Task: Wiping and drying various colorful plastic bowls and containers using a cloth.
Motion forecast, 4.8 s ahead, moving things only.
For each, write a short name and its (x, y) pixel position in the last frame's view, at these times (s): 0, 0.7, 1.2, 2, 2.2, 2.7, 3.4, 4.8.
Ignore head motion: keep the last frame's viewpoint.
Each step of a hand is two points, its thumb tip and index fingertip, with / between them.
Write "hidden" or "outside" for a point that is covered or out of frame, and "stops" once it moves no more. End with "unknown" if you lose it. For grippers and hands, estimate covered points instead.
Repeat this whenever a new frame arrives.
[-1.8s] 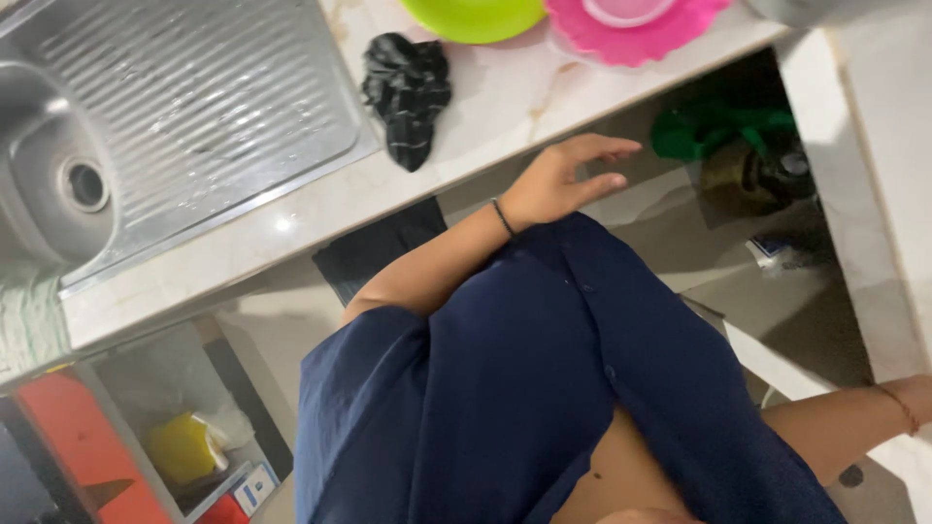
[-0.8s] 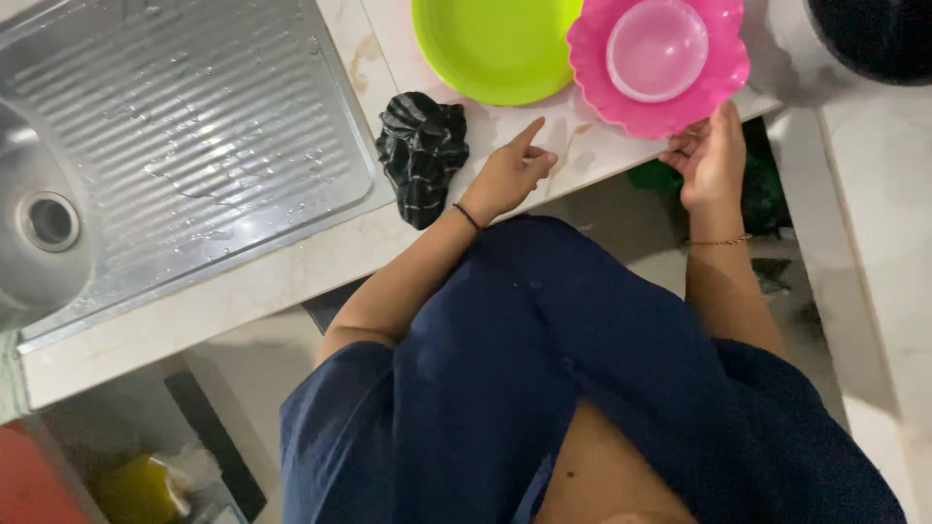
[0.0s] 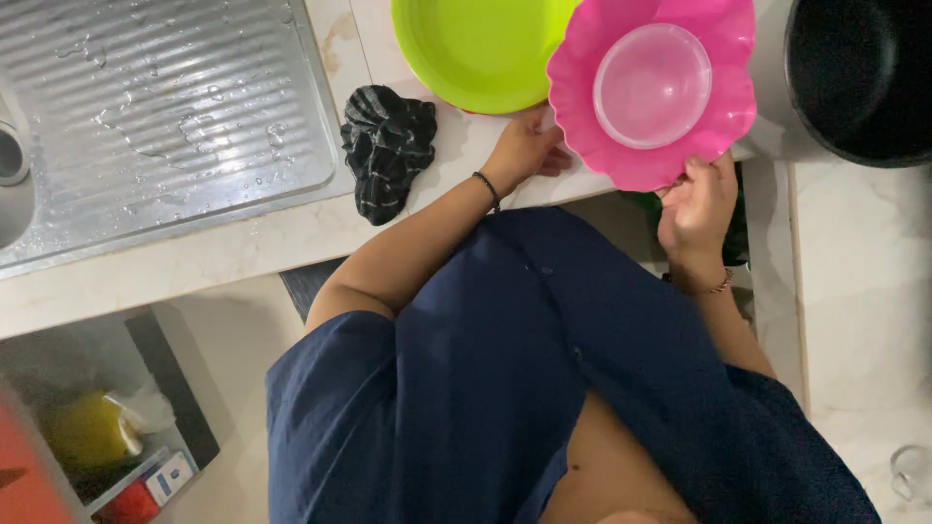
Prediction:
pink scalloped bowl: (652, 84) (630, 53) outside outside outside outside outside (481, 11)
round clear plastic lid: (652, 84) (623, 39) outside outside outside outside outside outside
rectangular clear plastic lid: (582, 128) (543, 117) hidden hidden hidden outside (351, 0) outside
left hand: (563, 133)/(567, 120) (521, 126)/(524, 105) (454, 36)/(468, 46) (453, 41)/(447, 24) (446, 46)/(460, 46) (364, 44)/(352, 32) (347, 82)/(336, 73) (399, 70)/(386, 56)
right hand: (695, 159)/(690, 136) (715, 131)/(709, 122) (593, 29)/(582, 3) (555, 7)/outside (564, 20)/outside (641, 61)/(631, 27) (573, 33)/(574, 25) outside

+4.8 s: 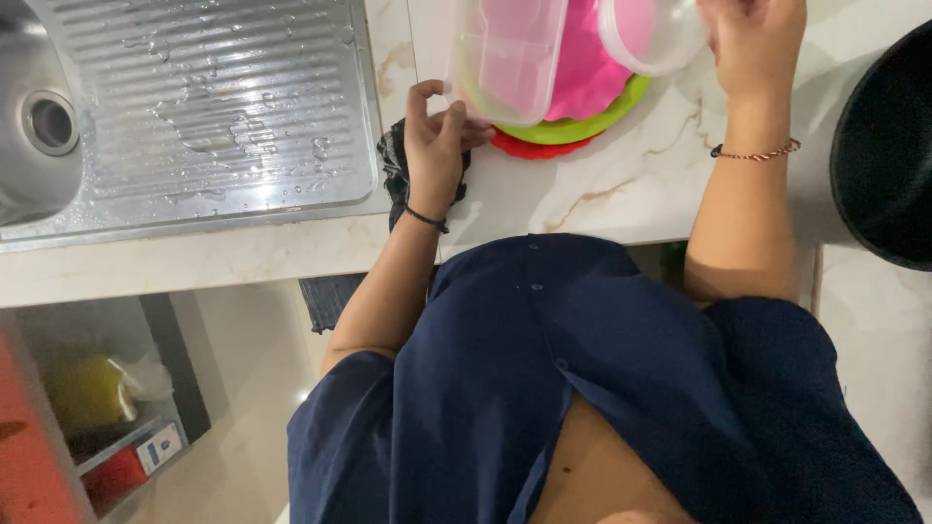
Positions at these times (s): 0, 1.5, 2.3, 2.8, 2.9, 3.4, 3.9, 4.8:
round clear plastic lid: (652, 22) (567, 56) (567, 56) (567, 56) (567, 56) (571, 93) (546, 75) (486, 29)
rectangular clear plastic lid: (504, 47) (539, 42) stops
white container holding teal lid and small caps: hidden outside outside outside outside outside outside (574, 41)
left hand: (459, 104)/(447, 89) (509, 92)/(496, 64) (507, 99)/(482, 61) (513, 104)/(490, 61) (519, 100)/(493, 53) (533, 86)/(523, 73) (497, 74)/(489, 82) (438, 50)/(439, 60)
right hand: outside/(719, 13) outside outside/(800, 13) outside outside outside outside (566, 110)/(577, 106)

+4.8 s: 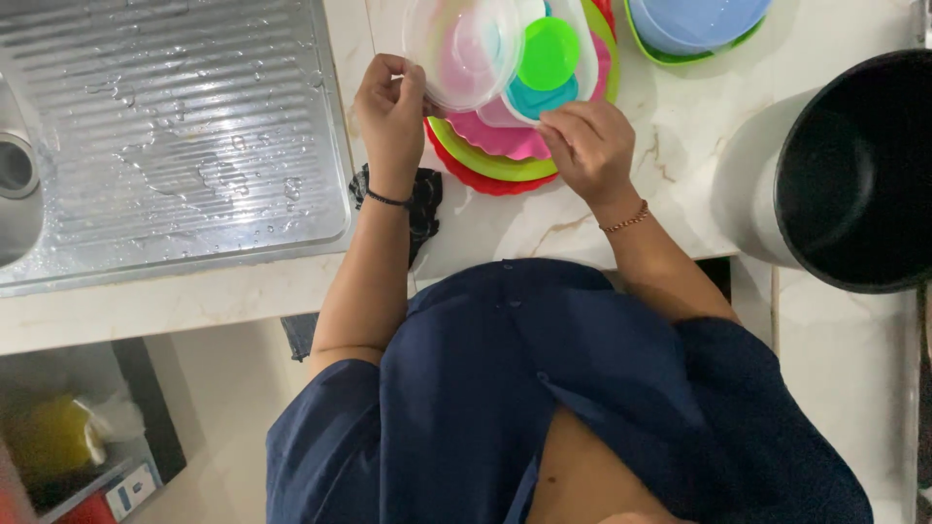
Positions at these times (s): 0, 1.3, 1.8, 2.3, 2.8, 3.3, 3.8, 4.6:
round clear plastic lid: (463, 47) hidden (547, 44) stops
rectangular clear plastic lid: (507, 87) (507, 87) (507, 87) (507, 87) (507, 87) (507, 87) (507, 87) (493, 57)
white container holding teal lid and small caps: (545, 61) (525, 61) (524, 61) (607, 41) (702, 19) (710, 8) (706, 6) (733, 3)
nested green and blue bowls: (696, 20) (696, 20) (696, 20) (696, 20) (696, 20) (698, 22) (690, 23) (719, 20)
left hand: (416, 67)/(418, 76) (487, 78)/(466, 57) (494, 85)/(467, 38) (499, 101)/(476, 58) (465, 104)/(441, 62) (460, 120)/(423, 89) (481, 92)/(447, 44) (451, 69)/(437, 82)

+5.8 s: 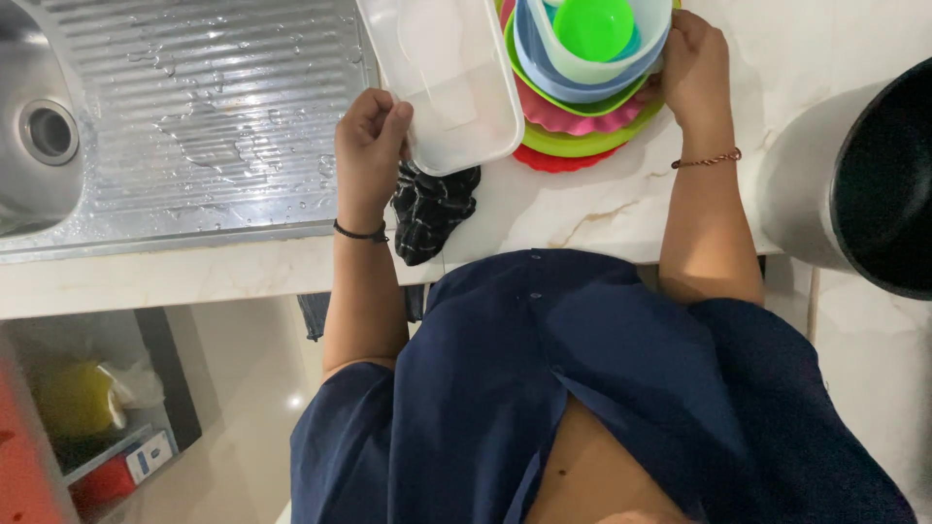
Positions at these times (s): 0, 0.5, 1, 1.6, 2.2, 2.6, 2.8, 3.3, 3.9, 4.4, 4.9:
round clear plastic lid: (587, 24) (587, 24) (587, 24) (587, 24) (587, 24) (603, 21) (681, 12) (680, 11) (596, 24) (597, 14) (605, 7)
rectangular clear plastic lid: (443, 76) (493, 77) (658, 43) (594, 38) (594, 38) (618, 27) (694, 15) (681, 15) (590, 25) stops
white container holding teal lid and small caps: (597, 26) (498, 31) (374, 38) (383, 41) (398, 51) (435, 50) (464, 44) (569, 29) (567, 40) stops
nested green and blue bowls: (582, 51) (563, 61) stops
left hand: (404, 105)/(401, 119) (440, 100)/(433, 114) (509, 54)/(500, 57) (358, 64)/(326, 36) (353, 78)/(352, 49) (378, 67)/(365, 24) (407, 47)/(400, 18) (520, 16)/(509, 6) (506, 14)/outside (496, 13)/outside (466, 76)/(449, 38)
right hand: (676, 28)/(647, 23) (674, 13)/outside (730, 8)/outside outside (606, 100)/(599, 62) (633, 66)/(625, 59) (703, 47)/(702, 34) (741, 51)/(743, 32) (622, 78)/(602, 71) (606, 98)/(598, 62) (732, 39)/outside

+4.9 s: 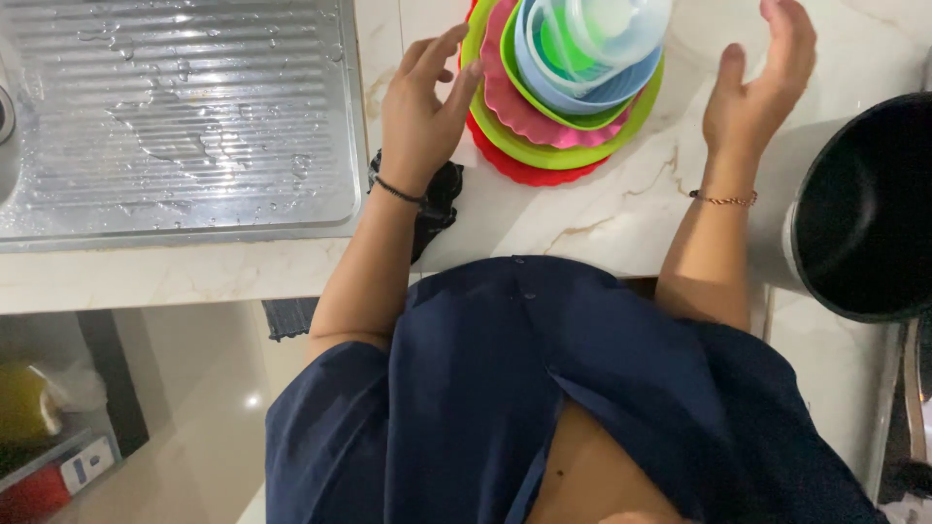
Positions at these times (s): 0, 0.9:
left hand: (481, 67)/(466, 28) (471, 105)/(440, 63)
right hand: (731, 60)/(755, 17) (731, 46)/(732, 30)

